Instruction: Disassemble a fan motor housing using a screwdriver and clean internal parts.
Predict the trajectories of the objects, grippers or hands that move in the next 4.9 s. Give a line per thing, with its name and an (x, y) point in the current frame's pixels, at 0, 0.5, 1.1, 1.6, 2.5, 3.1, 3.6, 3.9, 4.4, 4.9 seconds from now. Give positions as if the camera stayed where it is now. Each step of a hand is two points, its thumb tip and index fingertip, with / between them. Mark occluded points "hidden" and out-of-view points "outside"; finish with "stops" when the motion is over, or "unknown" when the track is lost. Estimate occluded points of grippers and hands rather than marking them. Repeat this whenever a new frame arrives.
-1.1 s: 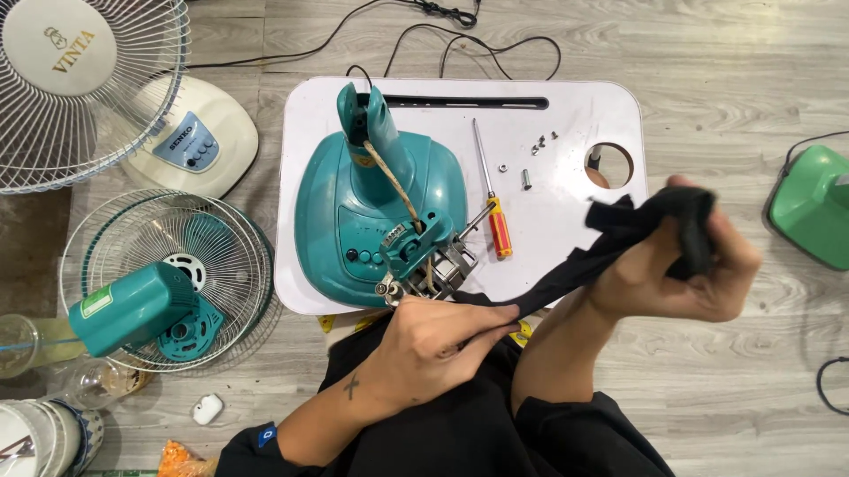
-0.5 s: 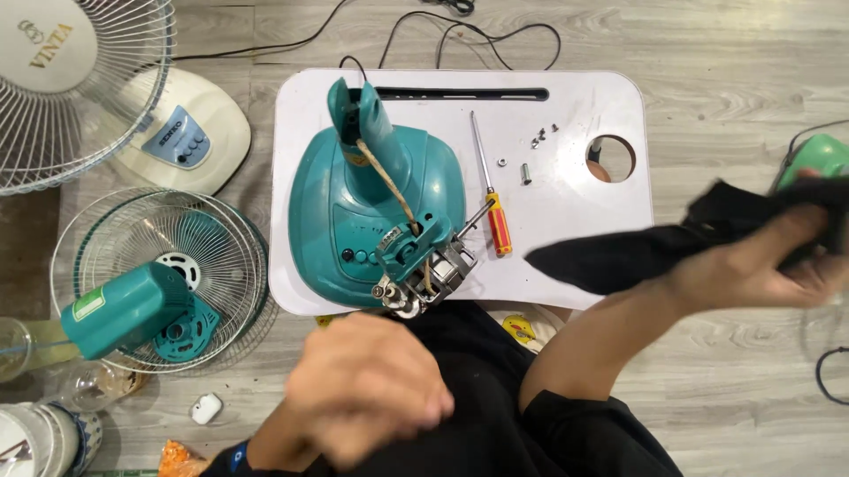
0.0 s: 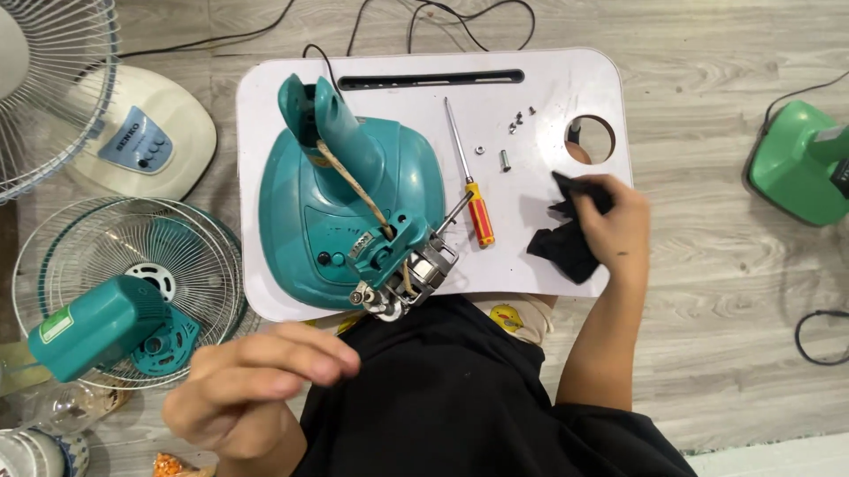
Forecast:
black cleaning cloth: (570, 232) (562, 239) (562, 239) (562, 239) (559, 239) (578, 219) (465, 234) (448, 240) (439, 231) (442, 226)
left hand: (296, 383)/(301, 380) (249, 451)/(251, 426) (299, 434)/(336, 454) outside/(360, 452) (401, 444)/(394, 438) (334, 306)/(314, 265) (420, 262)/(383, 188) (422, 258)/(415, 212) (422, 252)/(409, 216) (419, 248)/(406, 212)
right hand: (579, 197)/(578, 181) (534, 348)/(524, 357) outside unknown

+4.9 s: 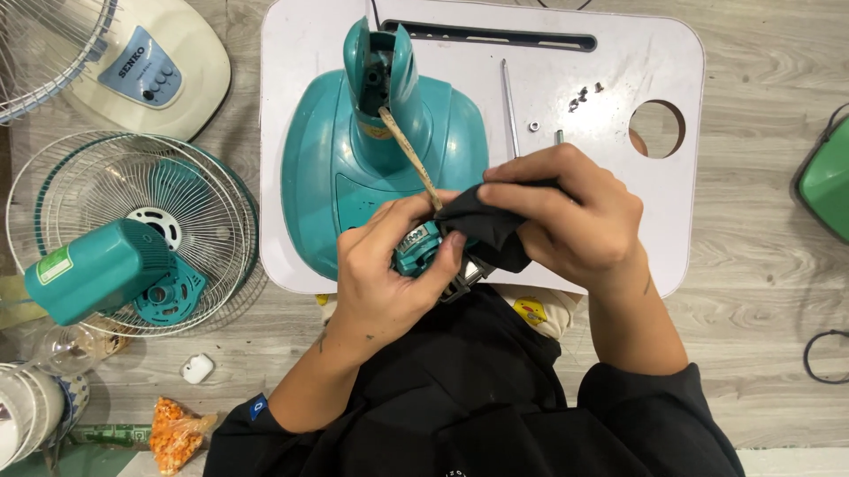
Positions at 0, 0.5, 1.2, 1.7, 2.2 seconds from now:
left hand: (458, 244)/(448, 200) (453, 253)/(444, 197) (446, 253)/(444, 189) (450, 255)/(446, 184) (461, 257)/(434, 168)
right hand: (506, 205)/(485, 197) (487, 227)/(462, 213) (475, 233)/(452, 213) (472, 217)/(448, 193) (474, 218)/(443, 201)

